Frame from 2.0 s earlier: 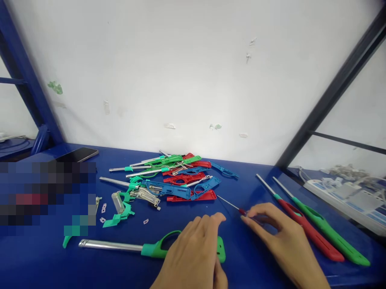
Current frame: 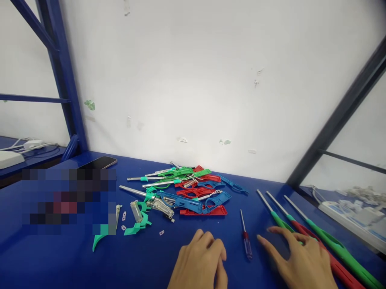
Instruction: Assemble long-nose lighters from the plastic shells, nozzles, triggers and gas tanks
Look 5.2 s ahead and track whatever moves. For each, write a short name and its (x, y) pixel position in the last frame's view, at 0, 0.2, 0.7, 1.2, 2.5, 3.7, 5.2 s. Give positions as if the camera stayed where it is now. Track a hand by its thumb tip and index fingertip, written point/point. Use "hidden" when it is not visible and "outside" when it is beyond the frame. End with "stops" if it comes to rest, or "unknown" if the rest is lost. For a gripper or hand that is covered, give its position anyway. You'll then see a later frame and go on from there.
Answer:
green long-nose lighter: (282, 224) (295, 240) stops
blue plastic lighter shell half: (208, 184) (208, 184) (208, 184) (208, 184) (208, 184) (209, 182) (200, 261)
right hand: (265, 234)/(272, 228) (254, 222)/(258, 218) (234, 176)/(239, 171) (235, 181)/(239, 176) (210, 187)/(210, 180) (208, 186)/(209, 178) unknown

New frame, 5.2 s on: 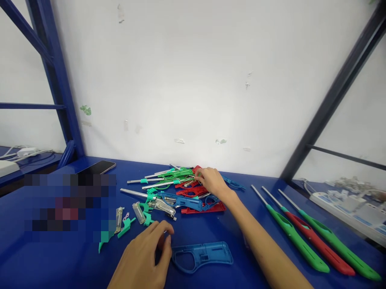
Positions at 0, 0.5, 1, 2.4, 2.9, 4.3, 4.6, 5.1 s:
blue plastic lighter shell half: (202, 256) (202, 256) (202, 256) (202, 256) (196, 261) (198, 257) (198, 255) (195, 256)
metal nozzle with teal collar and wires: hidden hidden hidden (165, 241) (159, 252) (157, 248) stops

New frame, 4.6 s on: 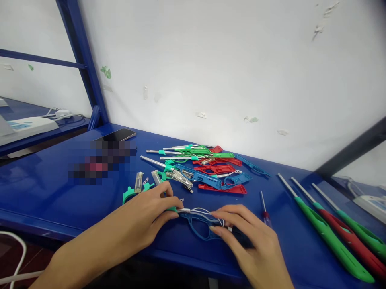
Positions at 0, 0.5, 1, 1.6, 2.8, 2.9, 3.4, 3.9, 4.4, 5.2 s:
blue plastic lighter shell half: (214, 227) (212, 228) (213, 225) (212, 227) (211, 233) (212, 232) (211, 234) stops
left hand: (172, 208)/(183, 211) (174, 212)/(181, 213) (164, 211)/(180, 220) (162, 208)/(177, 221) (188, 213)/(194, 223) (190, 213)/(193, 223) (189, 213)/(191, 225) (177, 215)/(190, 226) (171, 220)/(192, 226) (179, 218)/(192, 227)
right hand: (214, 224)/(211, 218) (213, 224)/(212, 228) (211, 224)/(210, 227) (211, 226)/(211, 228) (218, 230)/(211, 231) (220, 225)/(212, 227) (217, 224)/(211, 231) (220, 223)/(211, 234) (222, 226)/(210, 230) (223, 229)/(207, 228)

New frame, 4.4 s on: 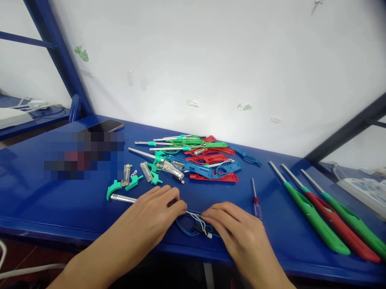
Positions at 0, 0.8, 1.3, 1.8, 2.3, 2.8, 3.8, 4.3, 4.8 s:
metal nozzle with teal collar and wires: (162, 208) (162, 207) (162, 206) (162, 209) (162, 209) (162, 209) (156, 209) (155, 211) (154, 213)
teal plastic trigger: (133, 182) (133, 182) (133, 182) (133, 182) (133, 182) (133, 182) (133, 182) (132, 185) (143, 177)
left hand: (161, 213)/(182, 217) (169, 210)/(183, 218) (164, 207)/(177, 220) (176, 208)/(178, 222) (176, 207)/(178, 220) (175, 209)/(177, 222) (139, 167)/(147, 163) (137, 169)/(136, 172) (143, 179)/(144, 177)
right hand: (211, 216)/(201, 220) (213, 219)/(197, 218) (206, 229)/(199, 220) (204, 228)/(200, 233) (202, 229)/(205, 232) (209, 227)/(205, 230) (206, 227)/(207, 230) (206, 229)/(206, 225) (206, 230)/(207, 229)

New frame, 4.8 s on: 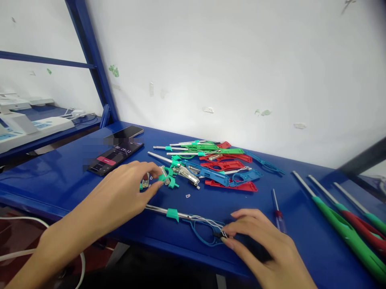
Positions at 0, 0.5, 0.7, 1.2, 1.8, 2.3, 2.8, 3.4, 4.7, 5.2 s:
blue plastic lighter shell half: (216, 234) (220, 234) (219, 234) (221, 235) (223, 235) (225, 233) (225, 232) (225, 232) (226, 233) (226, 237)
teal plastic trigger: (162, 179) (198, 215) (203, 221) (209, 225) (211, 230) (215, 233) (214, 232) (214, 232) (217, 233) (220, 239)
left hand: (162, 181)/(162, 179) (199, 219)/(208, 213) (199, 214)/(211, 214) (203, 211)/(208, 221) (205, 217)/(206, 227) (209, 222)/(208, 232) (204, 217)/(204, 232) (206, 219)/(202, 233) (208, 222)/(210, 230) (211, 225)/(213, 233)
right hand: (225, 238)/(225, 238) (227, 236)/(225, 238) (226, 234)/(224, 237) (227, 234)/(222, 236) (230, 236)/(225, 236) (231, 238)/(228, 241) (232, 238)/(230, 247) (233, 238)/(231, 246) (241, 239)/(235, 250) (240, 238)/(237, 253)

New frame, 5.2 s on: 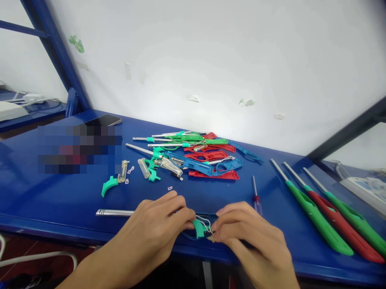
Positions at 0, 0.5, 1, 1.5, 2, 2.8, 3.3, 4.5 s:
blue plastic lighter shell half: (205, 226) (204, 222) (203, 221) (204, 221) stops
metal nozzle with teal collar and wires: (151, 214) (151, 209) (154, 207) (153, 207) (155, 204) (153, 203) stops
teal plastic trigger: (199, 229) (196, 220) (194, 217) (193, 219) (194, 217) stops
left hand: (190, 216)/(193, 224) (178, 210)/(194, 218) (172, 205)/(186, 213) (178, 202)/(183, 213) (175, 202)/(182, 211) (185, 215)/(198, 222) (193, 221)/(202, 219) (186, 223)/(197, 218)
right hand: (219, 226)/(214, 241) (208, 225)/(206, 231) (209, 224)/(204, 230) (210, 226)/(204, 231) (210, 225)/(202, 231) (209, 225)/(201, 228) (213, 223)/(202, 228) (207, 219)/(201, 224)

